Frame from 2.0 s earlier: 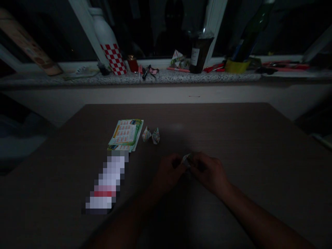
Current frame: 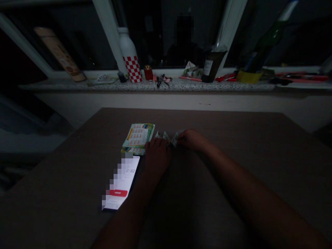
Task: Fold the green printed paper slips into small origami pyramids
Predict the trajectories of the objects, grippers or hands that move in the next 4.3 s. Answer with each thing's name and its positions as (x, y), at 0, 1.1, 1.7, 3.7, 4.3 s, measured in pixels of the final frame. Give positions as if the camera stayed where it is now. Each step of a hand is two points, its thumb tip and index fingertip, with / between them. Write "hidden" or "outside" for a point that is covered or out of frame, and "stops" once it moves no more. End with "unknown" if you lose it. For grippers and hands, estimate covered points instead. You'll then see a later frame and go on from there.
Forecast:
green printed paper slip: (137, 136) (137, 136) (137, 136) (136, 133) (178, 131)
left hand: (169, 148)/(169, 144) (175, 150)/(176, 142) (180, 154)/(178, 140) (146, 141)/(143, 145) (179, 147)/(175, 151)
right hand: (178, 142)/(177, 145) (179, 140)/(178, 141) (179, 142)/(176, 143) (186, 144)/(182, 144) (189, 157)/(190, 135)

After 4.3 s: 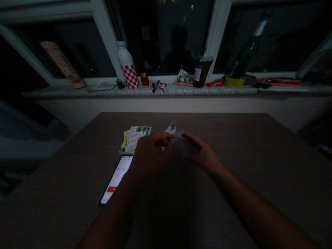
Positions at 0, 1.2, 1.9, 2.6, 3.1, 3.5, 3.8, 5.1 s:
green printed paper slip: (170, 131) (197, 167) (198, 166) (197, 167) (192, 164) (190, 166) (191, 166) (190, 157)
left hand: (171, 144)/(167, 148) (190, 161)/(190, 164) (190, 161)/(191, 164) (189, 160)/(190, 163) (185, 156)/(186, 159) (183, 158)/(183, 161) (183, 159)/(183, 161) (181, 153)/(182, 155)
right hand: (181, 155)/(182, 135) (199, 162)/(200, 150) (199, 161)/(201, 149) (198, 163)/(199, 149) (198, 161)/(199, 153) (203, 160)/(207, 158) (197, 165)/(201, 167) (198, 169)/(196, 155)

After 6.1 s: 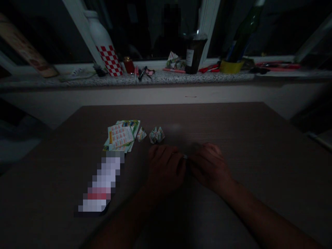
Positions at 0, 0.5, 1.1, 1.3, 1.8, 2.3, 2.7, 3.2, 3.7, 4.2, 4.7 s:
green printed paper slip: (185, 156) (186, 159) (180, 157) (184, 151) (186, 157) (188, 157) (185, 151) (182, 149) (186, 158) (183, 156) (187, 158)
left hand: (183, 160)/(183, 159) (185, 159)/(182, 161) (167, 151)/(166, 154) (166, 152)/(165, 151) (183, 160)/(184, 163) (182, 164)/(184, 167) (176, 160)/(177, 162) (190, 171)/(192, 163) (184, 161)/(183, 161) (169, 151)/(168, 154) (183, 163)/(185, 164)
right hand: (191, 162)/(188, 161) (190, 167)/(187, 163) (193, 165)/(190, 163) (196, 161)/(193, 159) (190, 160)/(189, 160) (199, 154)/(199, 155) (203, 149)/(202, 151) (194, 159)/(189, 157) (192, 162)/(190, 159) (193, 161)/(191, 161) (192, 159)/(192, 159)

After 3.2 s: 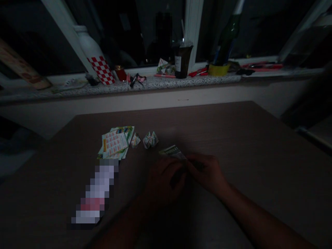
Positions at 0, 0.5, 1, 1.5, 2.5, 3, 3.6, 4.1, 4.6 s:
green printed paper slip: (174, 154) (178, 162) (175, 161) (179, 162) (186, 167) (184, 166) (183, 175) stops
left hand: (182, 175)/(183, 166) (176, 166)/(176, 166) (161, 156)/(161, 159) (176, 168)/(178, 168) (168, 172)/(169, 153) (173, 166)/(171, 170) (179, 174)/(177, 179) (180, 170)/(180, 170) (180, 172)/(179, 171)
right hand: (187, 162)/(182, 161) (184, 166)/(182, 163) (185, 165)/(183, 165) (185, 162)/(184, 162) (191, 159)/(192, 161) (188, 164)/(187, 164) (184, 172)/(182, 167) (187, 168)/(186, 166) (187, 169)/(186, 167)

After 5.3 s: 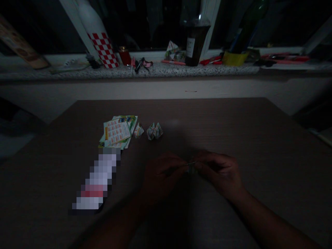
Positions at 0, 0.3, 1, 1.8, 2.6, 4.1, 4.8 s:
green printed paper slip: (191, 168) (191, 168) (192, 171) (190, 171) (191, 174) (198, 178) (201, 167)
left hand: (188, 169)/(189, 168) (185, 166)/(184, 163) (186, 171)/(189, 170) (184, 169)/(187, 169) (186, 170)/(189, 169) (189, 171)/(191, 171) (186, 165)/(187, 164)
right hand: (195, 166)/(194, 164) (198, 164)/(196, 163) (195, 171)/(194, 166) (199, 167)/(197, 161) (196, 170)/(192, 169) (195, 170)/(192, 170) (200, 156)/(198, 157)

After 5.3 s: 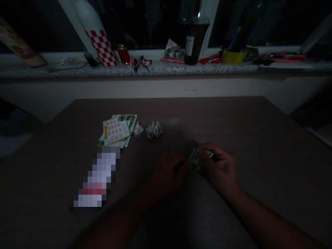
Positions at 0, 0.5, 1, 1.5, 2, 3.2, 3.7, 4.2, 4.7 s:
green printed paper slip: (198, 159) (198, 157) (191, 150) (189, 152) (186, 156) (183, 162) stops
left hand: (189, 165)/(189, 169) (186, 162)/(187, 162) (179, 155)/(180, 158) (181, 160)/(181, 156) (177, 160)/(181, 145) (171, 172)/(184, 169) (178, 177)/(182, 174) (172, 172)/(180, 170) (171, 170)/(179, 170)
right hand: (200, 148)/(199, 150) (200, 147)/(200, 149) (201, 150)/(204, 143) (195, 157)/(192, 155) (195, 164)/(189, 165) (190, 167)/(185, 162) (189, 168)/(182, 163) stops

